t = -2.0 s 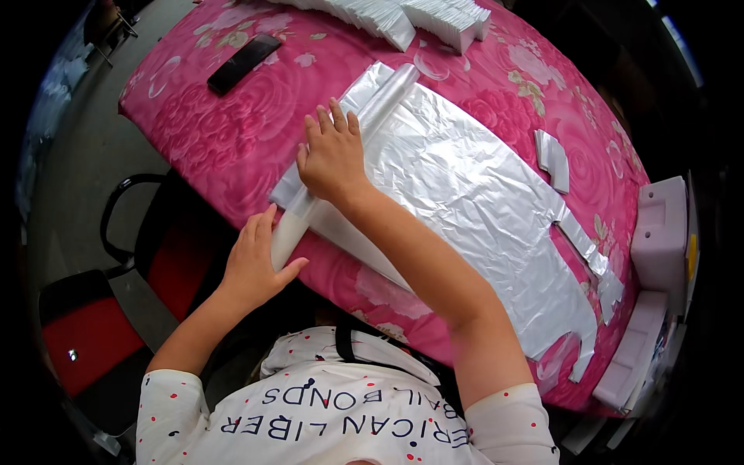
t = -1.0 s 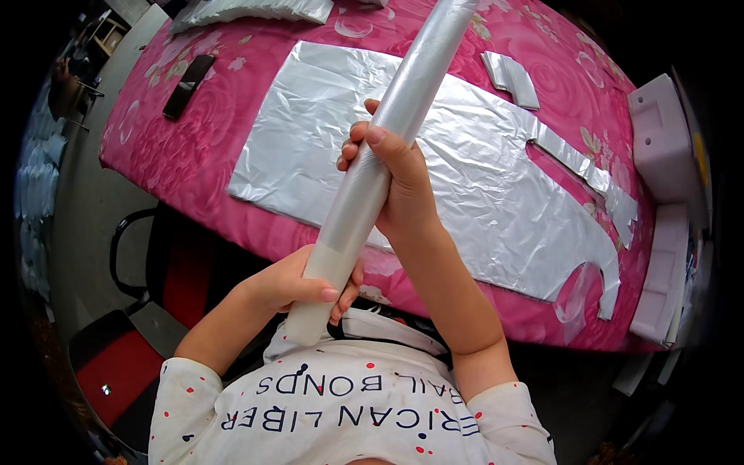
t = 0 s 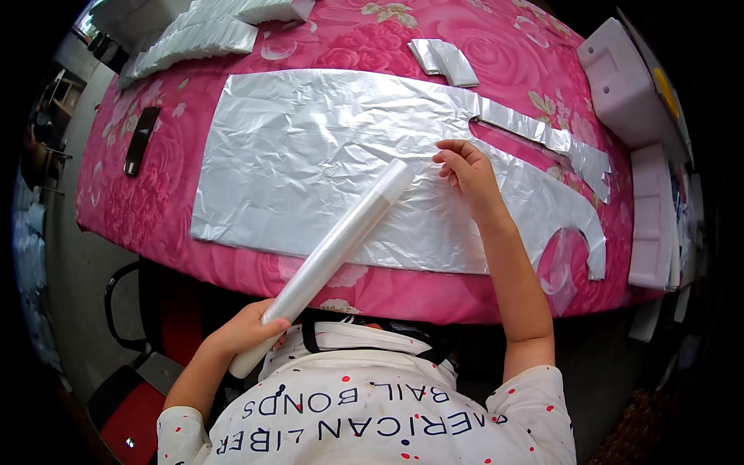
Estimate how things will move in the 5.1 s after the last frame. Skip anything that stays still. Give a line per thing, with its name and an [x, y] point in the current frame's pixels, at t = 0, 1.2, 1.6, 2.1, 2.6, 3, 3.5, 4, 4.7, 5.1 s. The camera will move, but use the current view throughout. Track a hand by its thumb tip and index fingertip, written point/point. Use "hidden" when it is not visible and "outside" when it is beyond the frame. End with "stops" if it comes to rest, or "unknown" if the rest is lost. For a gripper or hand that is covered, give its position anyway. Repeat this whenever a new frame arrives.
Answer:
white plastic pipe: [322, 266] [363, 278] [395, 210] [398, 213] [517, 161] [405, 202] [409, 122] stops
thin translucent plastic apron: [346, 236] [424, 193] [405, 175] [400, 181] [405, 187] [403, 179] [397, 204] [398, 214] [408, 173] [408, 174]
left hand: [291, 326]/[293, 317] [290, 299]/[300, 266] [373, 270]/[393, 235] [401, 311]/[403, 249] [389, 303]/[407, 239] [400, 316]/[410, 263] [368, 308]/[387, 286] [371, 292]/[392, 257] [391, 223]/[391, 173] [405, 244]/[400, 192]
right hand: [445, 152]/[437, 147] [495, 125]/[490, 128] [451, 118]/[451, 124] [415, 199]/[412, 163] [521, 188]/[530, 161] [428, 216]/[415, 188] [428, 148]/[418, 121] [408, 251]/[393, 230] [413, 196]/[419, 212] [414, 210]/[425, 204]

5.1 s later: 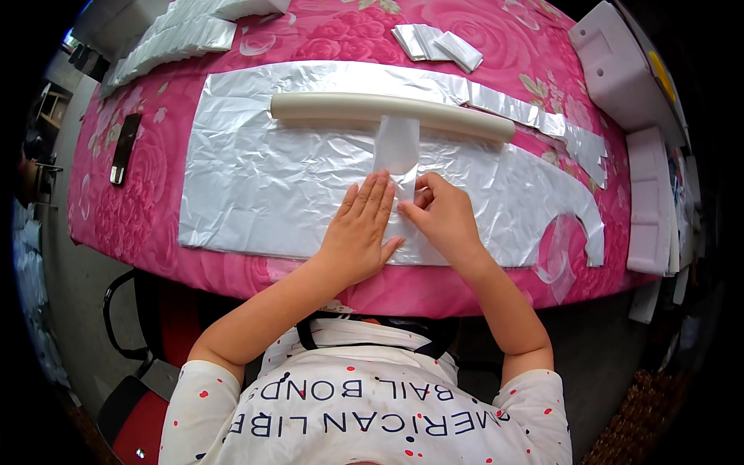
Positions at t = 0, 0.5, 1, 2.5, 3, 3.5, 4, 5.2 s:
thin translucent plastic apron: [396, 165] [395, 156] [388, 223] [394, 195] [409, 198] [399, 198] hidden [467, 52]
left hand: [397, 238]/[389, 184] [376, 201]/[388, 174] [363, 262]/[381, 241] [380, 208]/[357, 164] [422, 236]/[399, 169] [410, 237]/[380, 168] [292, 300]/[300, 297] [332, 272]/[334, 243]
right hand: [404, 203]/[416, 195] [413, 199]/[395, 168] [407, 249]/[392, 237] [410, 201]/[418, 217] [408, 196]/[421, 216] [412, 203]/[418, 179] [271, 299]/[268, 255] [460, 140]/[466, 109]

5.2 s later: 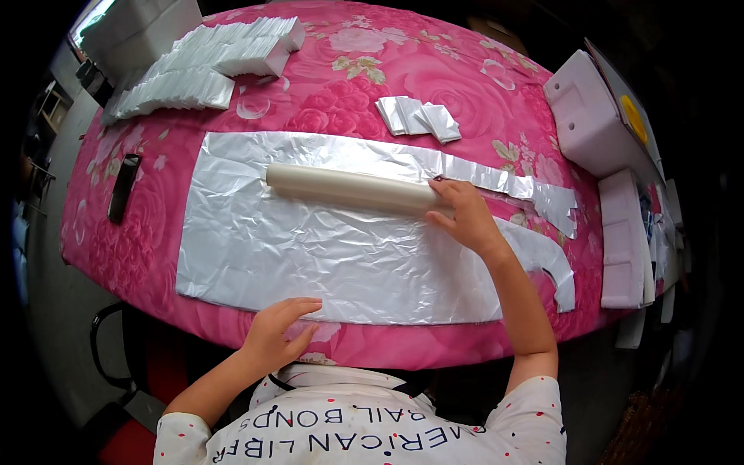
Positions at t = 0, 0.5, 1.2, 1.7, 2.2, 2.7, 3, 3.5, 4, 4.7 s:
white plastic pipe: [370, 191] [393, 253] [411, 263] [412, 264] [409, 264] [419, 274] [410, 270] stops
thin translucent plastic apron: [366, 235] [366, 235] [366, 235] [366, 235] [387, 243] [341, 232] [330, 229] [336, 230] [333, 225] [333, 216]
left hand: [316, 329]/[318, 305] [410, 321]/[416, 273] [421, 328]/[434, 287] [423, 326]/[435, 286] [424, 325]/[433, 287] [260, 254]/[265, 254] [218, 224]/[225, 205] [389, 278]/[394, 239] [389, 279]/[395, 240] [396, 282]/[395, 243]
right hand: [430, 209]/[436, 180] [435, 285]/[442, 253] [518, 264]/[523, 265] [538, 257]/[552, 244] [542, 264]/[548, 268] [412, 348]/[437, 322] [389, 357]/[412, 351] [404, 347]/[419, 347] [453, 155]/[436, 155] [256, 192]/[256, 180]

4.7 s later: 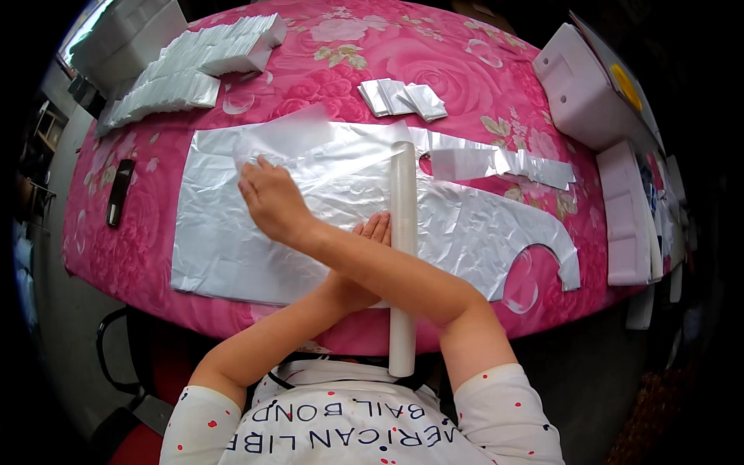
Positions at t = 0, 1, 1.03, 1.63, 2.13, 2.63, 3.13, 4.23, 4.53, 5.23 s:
white plastic pipe: [403, 253] [393, 256] [385, 255] [230, 248] [203, 250] [253, 227] [274, 243] [298, 298] [296, 305] [296, 327]
thin translucent plastic apron: [323, 203] [346, 223] [343, 225] [237, 203] [208, 205] [263, 174] [283, 193] [316, 263] [317, 265] [394, 221]
left hand: [390, 266]/[386, 225] [333, 131]/[358, 143] [325, 129]/[351, 138] [164, 307]/[175, 286] [220, 332]/[199, 296] [273, 345]/[275, 314] [291, 337]/[290, 322] [280, 343]/[283, 349] [275, 354]/[281, 357] [267, 376]/[274, 365]
right hand: [242, 182]/[242, 171] [392, 281]/[383, 236] [383, 282]/[374, 235] [225, 270]/[215, 233] [182, 232]/[193, 184] [216, 197]/[237, 166] [243, 225]/[259, 197] [343, 183]/[347, 177] [369, 180]/[364, 182] [457, 151]/[456, 157]

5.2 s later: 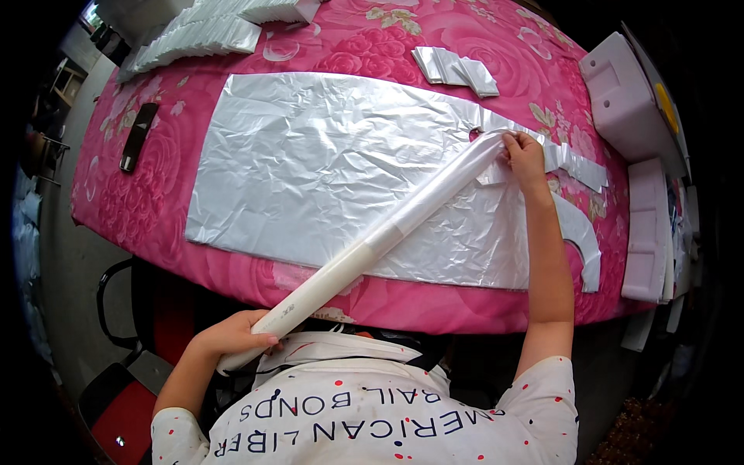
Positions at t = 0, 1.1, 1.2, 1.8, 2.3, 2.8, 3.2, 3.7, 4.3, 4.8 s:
white plastic pipe: [316, 291] [384, 205] [384, 205] [518, 182] [410, 190] [418, 135] stops
thin translucent plastic apron: [432, 193] [415, 176] [411, 177] [406, 201] [401, 219] [393, 231] [399, 229] [407, 206] [405, 182] [406, 183]
left hand: [280, 341]/[287, 329] [373, 322]/[394, 262] [377, 325]/[397, 267] [384, 326]/[401, 270] [391, 329]/[408, 283] [356, 321]/[372, 307] [359, 308]/[386, 284] [381, 243]/[383, 204] [403, 261]/[401, 208] [385, 227]/[399, 197]
right hand: [504, 133]/[501, 139] [450, 123]/[450, 122] [446, 128]/[450, 117] [522, 206]/[533, 178] [441, 209]/[433, 178] [421, 242]/[397, 220] [405, 268]/[392, 246] [416, 225]/[413, 223] [413, 228]/[421, 211] [416, 222]/[410, 190]

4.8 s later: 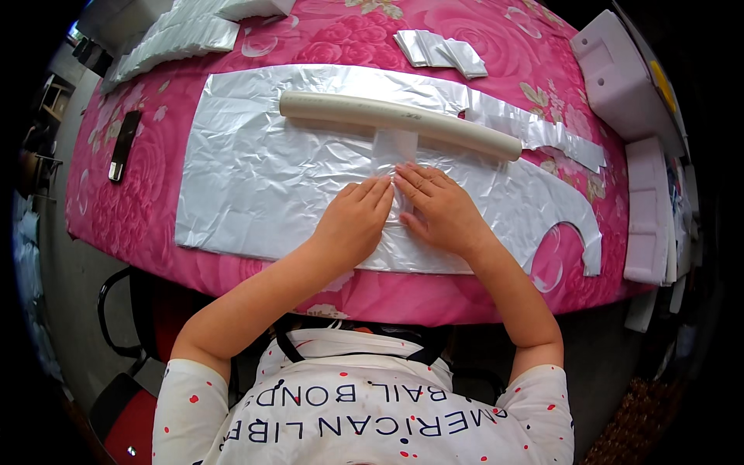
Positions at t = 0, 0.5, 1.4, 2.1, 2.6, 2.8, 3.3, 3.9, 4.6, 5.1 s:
white plastic pipe: [403, 119] [403, 119] [403, 119] [403, 119] [403, 119] [403, 119] [403, 119] [373, 185] [382, 194] [429, 211]
thin translucent plastic apron: [393, 172] [393, 228] [401, 201] [378, 291] [338, 306] [359, 270] [465, 53] [477, 50] stops
left hand: [376, 218]/[389, 186] [363, 273]/[388, 249] [397, 224]/[392, 166] [363, 323]/[388, 264] [321, 318]/[346, 289] [334, 303]/[355, 266] [333, 285]/[348, 250] [382, 258]/[385, 207] [406, 244]/[382, 175] [437, 254]/[449, 199]
right hand: [407, 211]/[399, 178] [412, 253]/[400, 242] [404, 211]/[414, 222] [414, 282]/[418, 264] [356, 310]/[343, 280] [381, 255]/[379, 246] [468, 75]/[475, 67] [431, 227]/[439, 186] [578, 160]/[604, 158] [534, 215]/[545, 192]

